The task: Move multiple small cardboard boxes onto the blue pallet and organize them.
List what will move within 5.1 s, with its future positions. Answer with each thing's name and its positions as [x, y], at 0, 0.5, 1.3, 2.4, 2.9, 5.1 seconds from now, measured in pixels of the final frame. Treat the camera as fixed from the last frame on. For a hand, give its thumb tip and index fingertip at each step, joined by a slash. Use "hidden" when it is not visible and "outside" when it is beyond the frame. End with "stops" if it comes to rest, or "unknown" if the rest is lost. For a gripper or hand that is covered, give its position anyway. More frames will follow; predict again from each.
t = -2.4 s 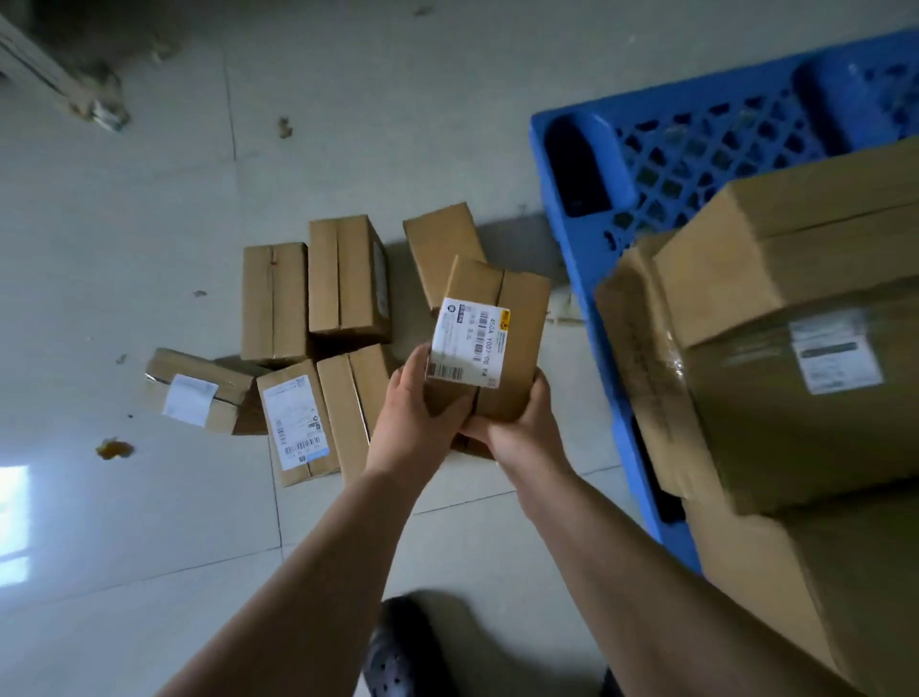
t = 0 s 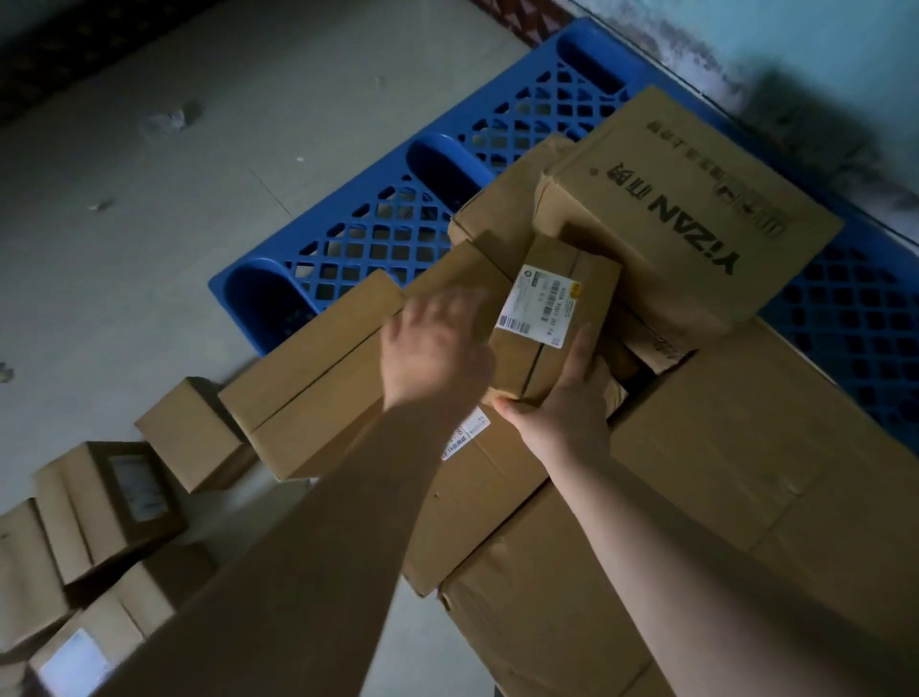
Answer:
small cardboard box with white and yellow label: [553, 319] [518, 280] [496, 256] stops
small cardboard box with plain seamed top: [319, 374] [355, 358] [342, 372] stops
small cardboard box with large white label: [79, 658] [79, 658] [79, 658] [79, 658] [86, 688] outside
small taped cardboard box: [151, 601] [151, 601] [151, 601] [151, 601] [183, 617] [358, 520]
left hand: [480, 339]/[482, 280] [397, 412]/[360, 291] [271, 393]/[218, 335] outside [134, 679]/outside outside/[62, 606]
right hand: [494, 395]/[592, 325] [471, 362]/[535, 272] [300, 340]/[261, 269] [126, 694]/[140, 602] [165, 675]/[186, 583] [302, 487]/[432, 435]

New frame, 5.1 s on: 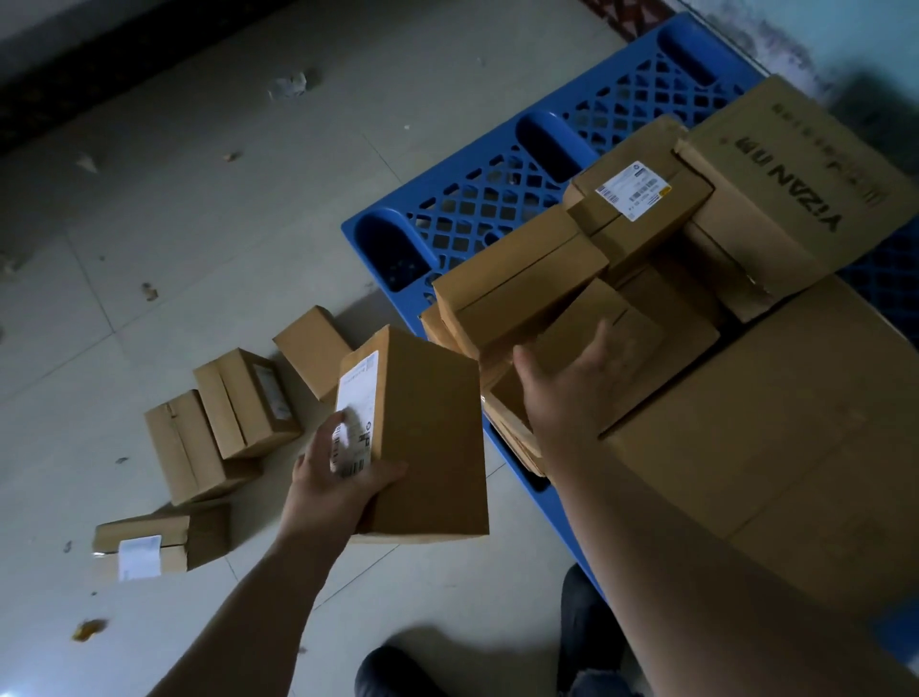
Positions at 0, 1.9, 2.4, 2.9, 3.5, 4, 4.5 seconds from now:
small cardboard box with large white label: [409, 435] [555, 382] [566, 357] stops
small taped cardboard box: [577, 359] [696, 274] [705, 266] stops
left hand: [403, 458]/[359, 404] [576, 430]/[511, 349] [546, 427]/[481, 374] [218, 605]/[167, 585] [73, 577]/[34, 580] [172, 444]/[132, 431] [224, 446]/[159, 438]
right hand: [516, 347]/[609, 321] [590, 294]/[659, 240] [498, 361]/[517, 304] [258, 572]/[280, 486] [129, 497]/[181, 431] [182, 419]/[226, 367] [229, 431]/[252, 368]

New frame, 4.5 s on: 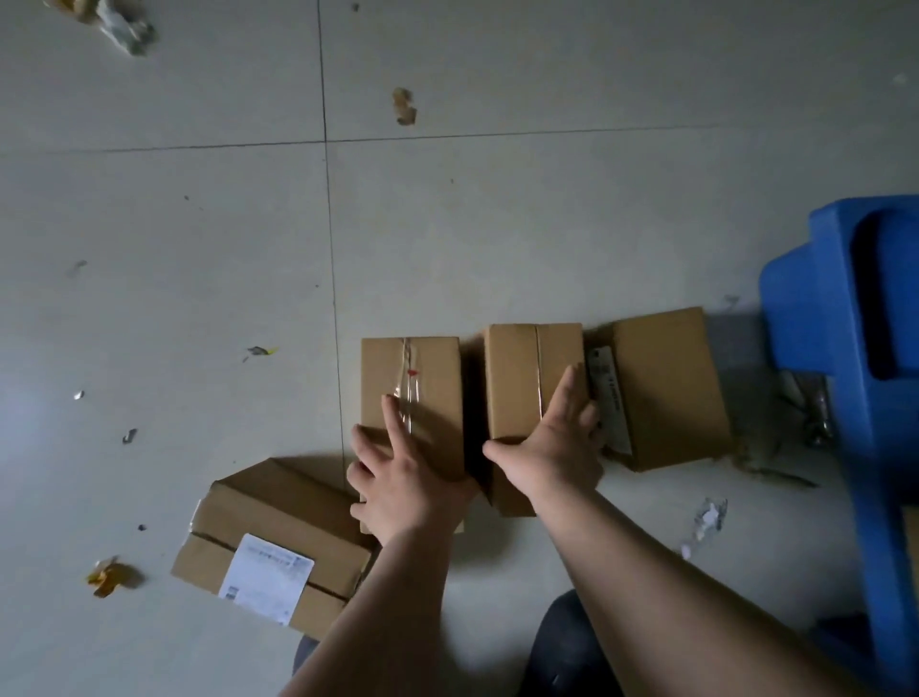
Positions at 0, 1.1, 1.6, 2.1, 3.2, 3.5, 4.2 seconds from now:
small cardboard box with side label: [536, 402] hidden hidden hidden outside outside hidden

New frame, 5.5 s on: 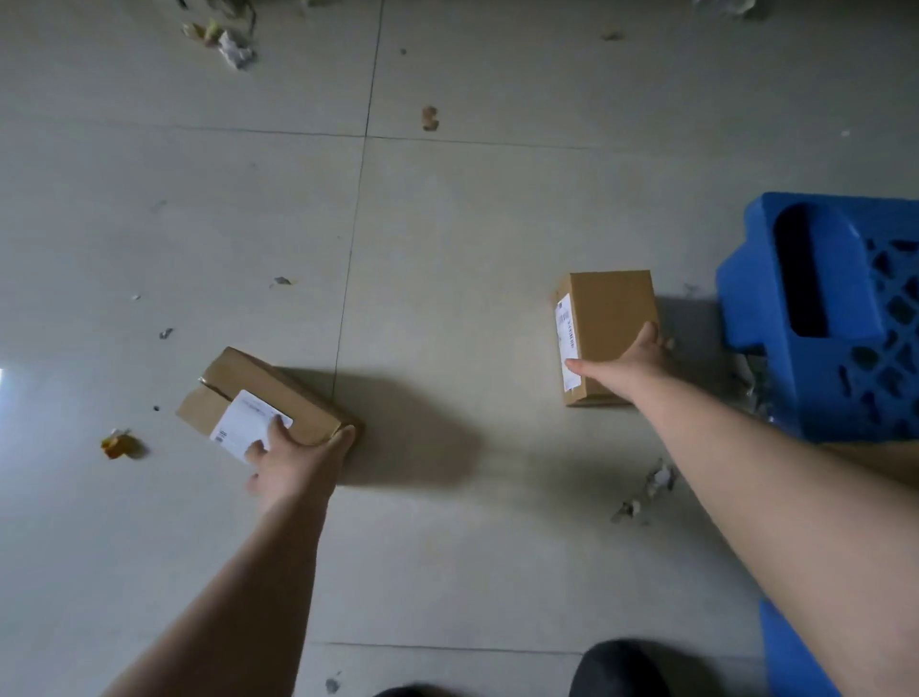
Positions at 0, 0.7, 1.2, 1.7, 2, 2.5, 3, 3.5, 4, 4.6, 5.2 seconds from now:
small cardboard box with white label across seam: [263, 417] [407, 356] [421, 355] hidden hidden hidden hidden outside outside hidden hidden
small plain-sided cardboard box: [607, 333] [506, 337] [527, 313] hidden hidden hidden hidden hidden hidden hidden hidden
left hand: [344, 427]/[280, 415] [471, 407]/[421, 355] [462, 399]/[397, 332] unknown
right hand: [562, 365]/[648, 320] [510, 369]/[549, 348] [504, 351]/[582, 288] unknown

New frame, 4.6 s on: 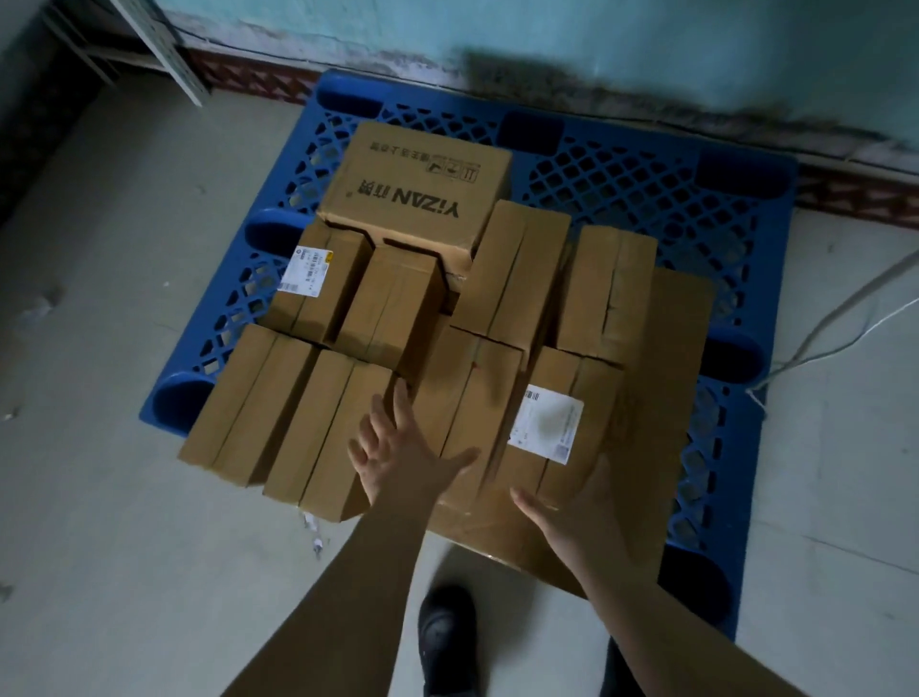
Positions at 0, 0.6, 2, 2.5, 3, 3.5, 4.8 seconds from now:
small cardboard box with white and yellow label: [316, 280] [316, 280] [316, 280] [316, 280] [338, 283] [347, 286] [347, 286]
small cardboard box with plain seamed top: [248, 404] [248, 404] [297, 404] [287, 414] [287, 414] [287, 414] [299, 411]
small cardboard box with large white label: [327, 433] [327, 433] [360, 433] [358, 440] stops
small taped cardboard box: [391, 306] [391, 306] [391, 306] [391, 306] [408, 302] [399, 308] [412, 313]
small taped cardboard box with red mark: [467, 410] [483, 433] [503, 422] [503, 422] [503, 422] [503, 422] [475, 426]
small cardboard box with white label across seam: [557, 428] [574, 447] [566, 439] stops
left hand: [479, 447]/[394, 377] [491, 505]/[433, 405] [319, 450]/[252, 391] [282, 342]/[232, 311] [340, 319]/[317, 272] [314, 338]/[289, 293] [327, 464]/[280, 387]
right hand: [506, 484]/[600, 451] [515, 509]/[604, 468] [304, 446]/[328, 392] [345, 353]/[405, 302] [365, 338]/[419, 287] [366, 341]/[415, 296] [401, 460]/[505, 427]

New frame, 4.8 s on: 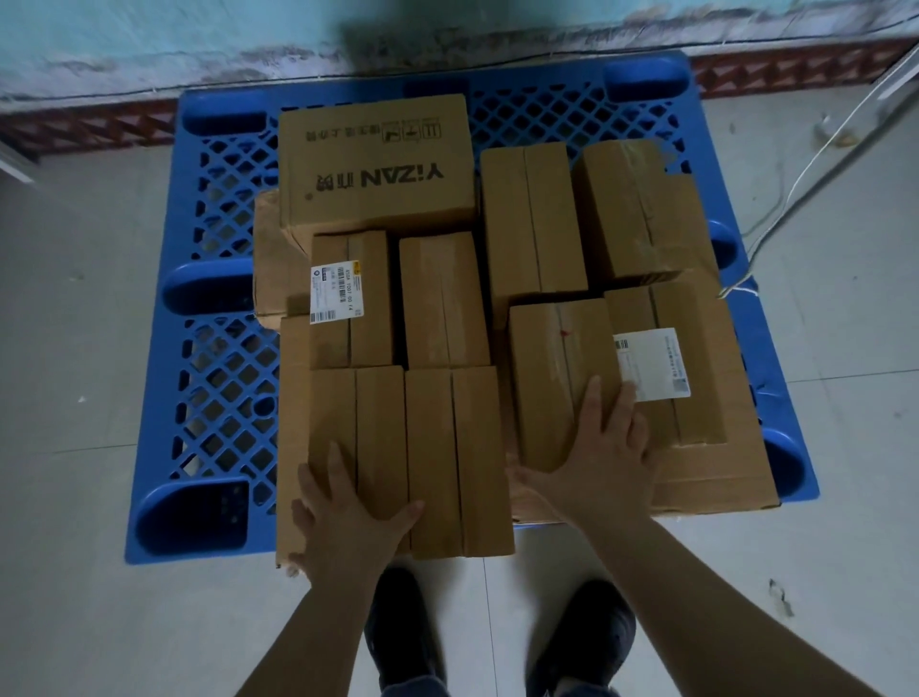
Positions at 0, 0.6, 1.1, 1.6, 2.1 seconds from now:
small cardboard box with white label across seam: [663, 364] [663, 364] [640, 373] stops
left hand: [421, 499]/[328, 439] [484, 464]/[409, 392] [574, 450]/[522, 365] [579, 336]/[545, 264] [575, 336]/[543, 266]
right hand: [510, 456]/[603, 373] [605, 393]/[711, 345] [606, 370]/[670, 325] [597, 262]/[671, 210] [592, 258]/[647, 203]

